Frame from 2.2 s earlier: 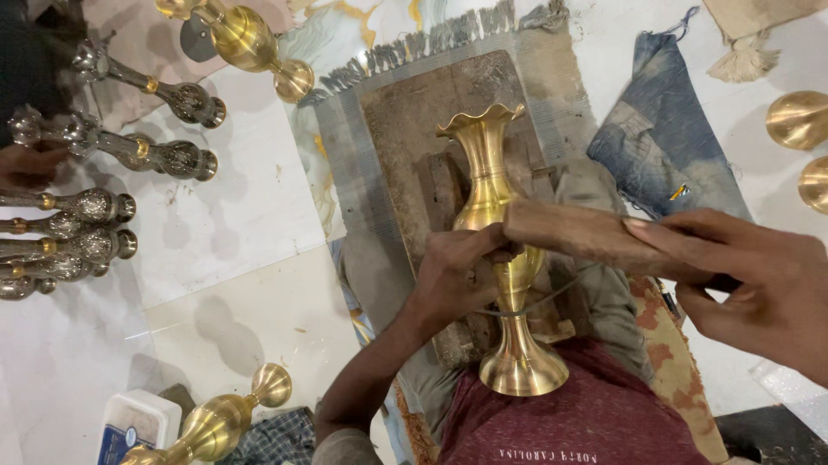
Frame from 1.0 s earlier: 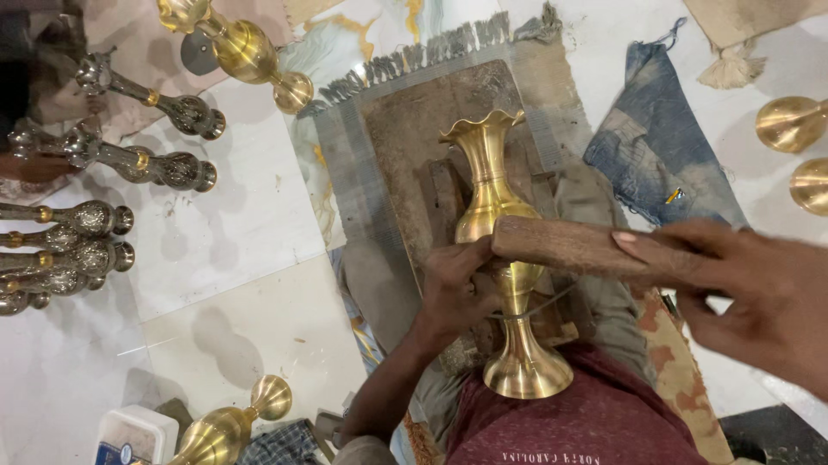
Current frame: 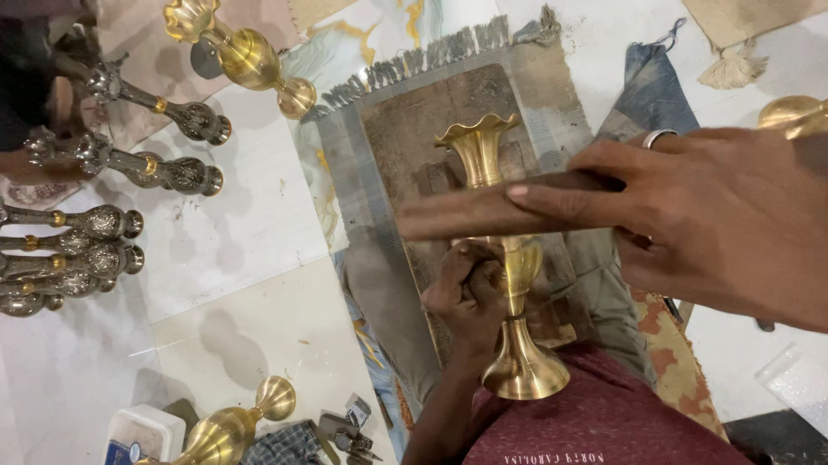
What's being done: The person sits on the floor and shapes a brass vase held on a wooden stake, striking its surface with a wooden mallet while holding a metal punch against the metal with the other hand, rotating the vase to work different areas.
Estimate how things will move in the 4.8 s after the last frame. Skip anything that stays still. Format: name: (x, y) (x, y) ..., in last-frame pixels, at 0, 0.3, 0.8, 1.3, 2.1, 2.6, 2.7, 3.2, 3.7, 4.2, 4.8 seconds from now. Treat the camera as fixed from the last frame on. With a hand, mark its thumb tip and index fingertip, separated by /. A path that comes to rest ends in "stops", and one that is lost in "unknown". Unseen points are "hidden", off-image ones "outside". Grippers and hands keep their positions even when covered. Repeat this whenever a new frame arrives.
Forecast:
wooden mallet stick: (524, 208) (551, 175) (589, 238) (652, 321) (588, 251) (566, 240) (573, 256) (650, 284) (602, 286) (627, 309) (659, 348)
small metal punch: hidden (491, 257) (517, 265) (544, 273) hidden hidden hidden (492, 225) (521, 239) (542, 264) (533, 269)
left hand: (478, 255)/(489, 248) (482, 259)/(498, 250) (514, 277)/(513, 240) (527, 291)/(551, 260) (480, 275)/(493, 245) (489, 287)/(493, 256) (489, 282)/(496, 267) (493, 237)/(492, 202) (493, 242)/(531, 217) (515, 273)/(554, 254) (509, 283)/(547, 260)
right hand: (630, 234)/(530, 181) (634, 230)/(559, 151) (655, 279)/(619, 211) (642, 353)/(653, 315) (674, 283)/(606, 223) (651, 291)/(577, 224) (655, 301)/(587, 229) (623, 313)/(651, 256) (584, 331)/(606, 295) (625, 354)/(655, 313) (643, 359)/(667, 340)

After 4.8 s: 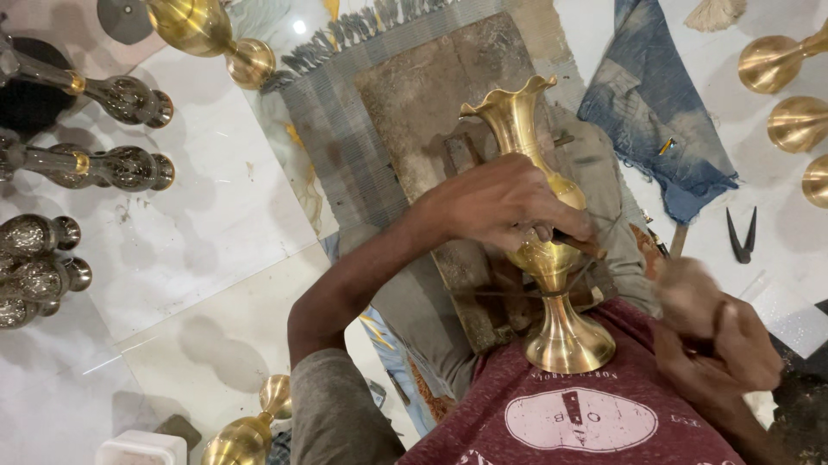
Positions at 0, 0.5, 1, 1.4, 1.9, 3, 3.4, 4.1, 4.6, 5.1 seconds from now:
wooden mallet stick: (690, 302) (652, 236) (590, 164) (601, 166) (703, 231) (692, 306) (654, 244) (580, 147) (673, 183) (641, 284)
small metal punch: (577, 243) (528, 196) (511, 209) (537, 213) (570, 219) (592, 242) (557, 214) (528, 213) (561, 209) (582, 240)
left hand: (557, 261)/(587, 231) (512, 209)/(532, 181) (515, 218)/(516, 196) (517, 215)/(526, 198) (528, 245)/(584, 209) (556, 231)/(603, 227) (539, 234)/(569, 202) (516, 215)/(520, 197) (541, 235)/(562, 195) (564, 236)/(606, 233)
right hand: (673, 314)/(699, 295) (656, 294)/(679, 232) (663, 214)/(626, 143) (715, 170)/(620, 135) (694, 273)/(712, 240) (654, 306)/(686, 280) (651, 297)/(674, 235) (681, 176)/(598, 130) (722, 244)/(677, 183) (659, 315)/(670, 299)

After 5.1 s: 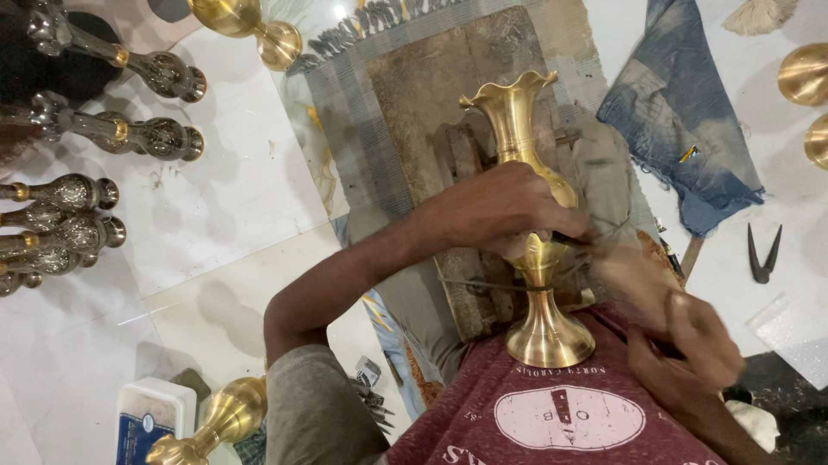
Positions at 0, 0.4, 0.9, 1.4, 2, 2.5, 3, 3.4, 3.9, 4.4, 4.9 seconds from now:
wooden mallet stick: (639, 292) (628, 304) (644, 308) (662, 313) (639, 241) (612, 153) (681, 173) (653, 257) (626, 303) (631, 329) (642, 294)
small metal punch: (573, 240) (567, 258) (574, 245) (577, 249) (527, 212) (512, 206) (547, 207) (560, 220) (568, 251) (554, 265) (576, 238)
left hand: (556, 235)/(596, 235) (537, 243)/(578, 250) (540, 238)/(588, 239) (540, 235)/(592, 239) (534, 221)/(535, 190) (509, 217)/(512, 191) (538, 242)/(545, 192) (555, 252)/(582, 210) (539, 258)/(592, 249) (512, 245)/(570, 265) (546, 254)/(587, 230)
right hand: (654, 325)/(667, 310) (637, 324)/(651, 317) (629, 319)/(662, 305) (633, 317)/(669, 298) (637, 295)/(665, 231) (683, 210)/(636, 125) (700, 226)/(709, 130) (681, 295)/(714, 235) (636, 328)/(670, 305) (618, 331)/(649, 313) (618, 316)/(658, 295)

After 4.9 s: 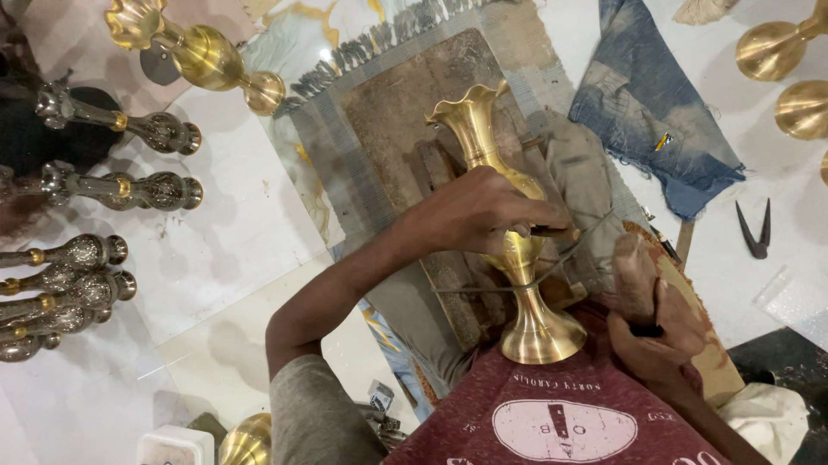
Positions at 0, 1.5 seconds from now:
wooden mallet stick: (635, 282) (598, 228)
small metal punch: (554, 232) (501, 215)
left hand: (529, 252)/(561, 223) (493, 224)/(492, 201)
right hand: (616, 306)/(650, 280) (601, 281)/(619, 218)

